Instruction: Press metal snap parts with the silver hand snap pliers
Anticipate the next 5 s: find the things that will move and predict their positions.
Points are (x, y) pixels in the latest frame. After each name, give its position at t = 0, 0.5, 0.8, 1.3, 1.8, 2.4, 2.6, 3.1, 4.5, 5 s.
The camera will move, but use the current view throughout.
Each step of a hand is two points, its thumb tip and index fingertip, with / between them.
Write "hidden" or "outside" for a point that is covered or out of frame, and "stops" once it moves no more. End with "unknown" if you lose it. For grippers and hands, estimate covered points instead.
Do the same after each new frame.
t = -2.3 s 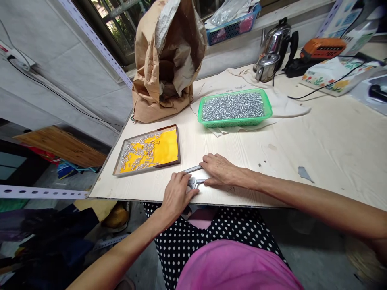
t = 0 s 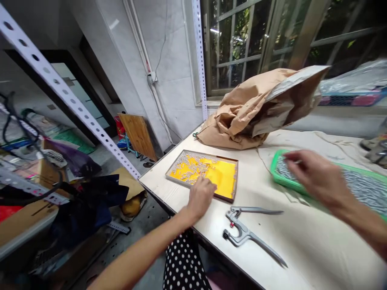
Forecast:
silver hand snap pliers: (247, 232) (247, 232) (246, 230) (244, 228) (245, 228) (245, 232) (244, 232) (244, 233) (234, 219) (232, 226)
small metal snap part: hidden hidden hidden (223, 217) (233, 225) (231, 232) (230, 233) (229, 233) hidden hidden
left hand: (217, 190)/(217, 195) (199, 176)/(200, 181) (199, 177)/(202, 179) (221, 218)/(222, 220) (231, 224)/(230, 229) (232, 233)/(227, 237) (232, 235)/(227, 238) (229, 232)/(224, 237) (259, 259)/(260, 236) (278, 287)/(273, 258)
right hand: (285, 163)/(282, 162) (265, 236)/(255, 229) unknown

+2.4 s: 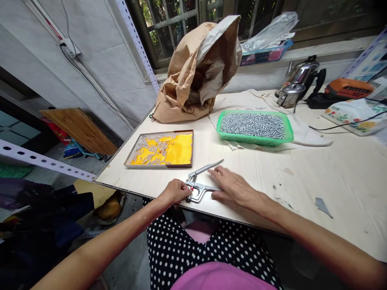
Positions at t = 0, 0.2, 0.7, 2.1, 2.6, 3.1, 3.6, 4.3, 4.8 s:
silver hand snap pliers: (202, 188) (202, 188) (202, 189) (194, 181) (192, 188) (196, 177) (198, 191) stops
left hand: (191, 193)/(189, 197) (191, 194)/(188, 198) (190, 193)/(187, 198) (212, 201)/(211, 186) (222, 213)/(220, 196) (225, 217)/(219, 198) (168, 165)/(171, 165) (163, 155)/(165, 158) (181, 181)/(182, 182)
right hand: (214, 192)/(210, 176) (216, 195)/(209, 163) (214, 191)/(207, 174) (213, 181)/(211, 174) (198, 180)/(196, 180) (183, 195)/(184, 199) (220, 107)/(221, 108) (207, 195)/(207, 194) (205, 193)/(207, 195)

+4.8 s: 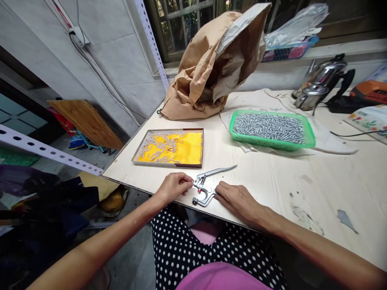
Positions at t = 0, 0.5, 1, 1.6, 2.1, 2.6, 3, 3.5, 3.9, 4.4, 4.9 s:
small metal snap part: (195, 184) (198, 194) (198, 196) (199, 197) (199, 197) (201, 194) (200, 194) (199, 195) (199, 196) stops
left hand: (192, 181)/(192, 182) (200, 193)/(197, 197) (201, 199)/(196, 200) (205, 202)/(196, 201) (207, 201)/(196, 201) (206, 196)/(197, 198) (205, 197)/(197, 197) (203, 200)/(194, 200) stops
right hand: (216, 195)/(219, 198) (219, 195)/(219, 198) (217, 195)/(218, 196) (217, 196)/(219, 196) (216, 197)/(219, 195) (217, 194)/(219, 194) (218, 193)/(218, 194) (218, 194)/(218, 196) (218, 200)/(217, 180) (222, 201)/(215, 171) (223, 199)/(217, 175)

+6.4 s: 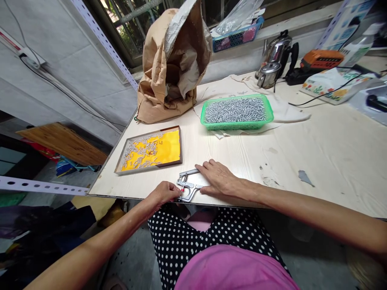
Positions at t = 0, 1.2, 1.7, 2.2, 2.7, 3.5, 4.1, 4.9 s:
silver hand snap pliers: (193, 187) (202, 181) (189, 184) (190, 177) (191, 188) stops
small metal snap part: hidden hidden hidden hidden hidden (151, 154) (179, 190) (180, 191)
left hand: (185, 193)/(180, 197) (202, 184)/(199, 181) (219, 209)/(218, 188) (223, 217)/(215, 195) (153, 156)/(155, 159) (150, 157)/(152, 160) (179, 189)/(180, 194) (181, 192)/(176, 200)
right hand: (201, 191)/(197, 170) (205, 183)/(206, 182) (205, 163)/(207, 162) (181, 194)/(183, 195) (203, 101)/(202, 100) (197, 187)/(199, 189) stops

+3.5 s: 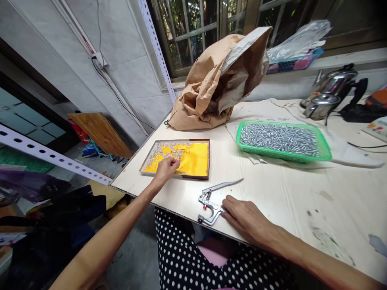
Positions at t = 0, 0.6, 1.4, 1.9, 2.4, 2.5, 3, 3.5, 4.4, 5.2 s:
silver hand snap pliers: (216, 208) (217, 208) (217, 207) (217, 209) (217, 207) (217, 207) (226, 205) (228, 208) (209, 204) (215, 208)
small metal snap part: (180, 160) (204, 208) (205, 210) (205, 211) (205, 211) (205, 211) hidden hidden hidden hidden
left hand: (178, 164)/(179, 167) (205, 208)/(203, 212) (206, 211)/(199, 219) (208, 212)/(199, 217) (207, 211)/(199, 218) (207, 210)/(198, 218) (229, 218)/(228, 198) (229, 216)/(225, 204) (246, 256)/(241, 225) (201, 212)/(202, 208)
right hand: (225, 211)/(227, 214) (225, 212)/(226, 214) (226, 211)/(225, 213) (225, 218)/(225, 206) (229, 214)/(224, 184) (230, 214)/(224, 187) (231, 211)/(222, 189) (231, 211)/(234, 211) (228, 186)/(229, 188) (224, 215)/(226, 219)

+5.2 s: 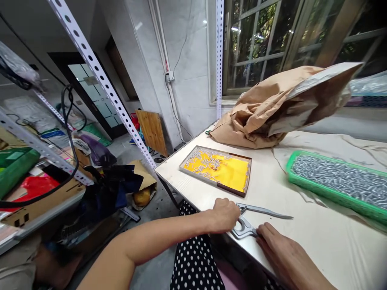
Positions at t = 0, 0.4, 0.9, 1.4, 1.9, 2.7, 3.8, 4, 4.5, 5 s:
silver hand snap pliers: (249, 227) (255, 230) (255, 228) (254, 228) (253, 226) (252, 228) (252, 229) (252, 229) (251, 229) (271, 234)
small metal snap part: hidden hidden hidden hidden (240, 209) (239, 224) (237, 226) (239, 226) (237, 225) hidden
left hand: (233, 224)/(233, 221) (225, 216)/(224, 219) (287, 141)/(281, 146) (216, 174)/(215, 175) (238, 206)/(237, 209) (242, 227)/(234, 228) (237, 228)/(234, 231) (238, 229)/(234, 231) (239, 224)/(235, 226) (268, 248)/(274, 225)
right hand: (259, 238)/(261, 244) (267, 240)/(267, 246) (270, 238)/(268, 244) (266, 236)/(265, 240) (262, 236)/(264, 240) (260, 236)/(262, 237) (264, 248)/(265, 216) (263, 246)/(268, 207) (263, 241)/(270, 226) (275, 258)/(276, 228)

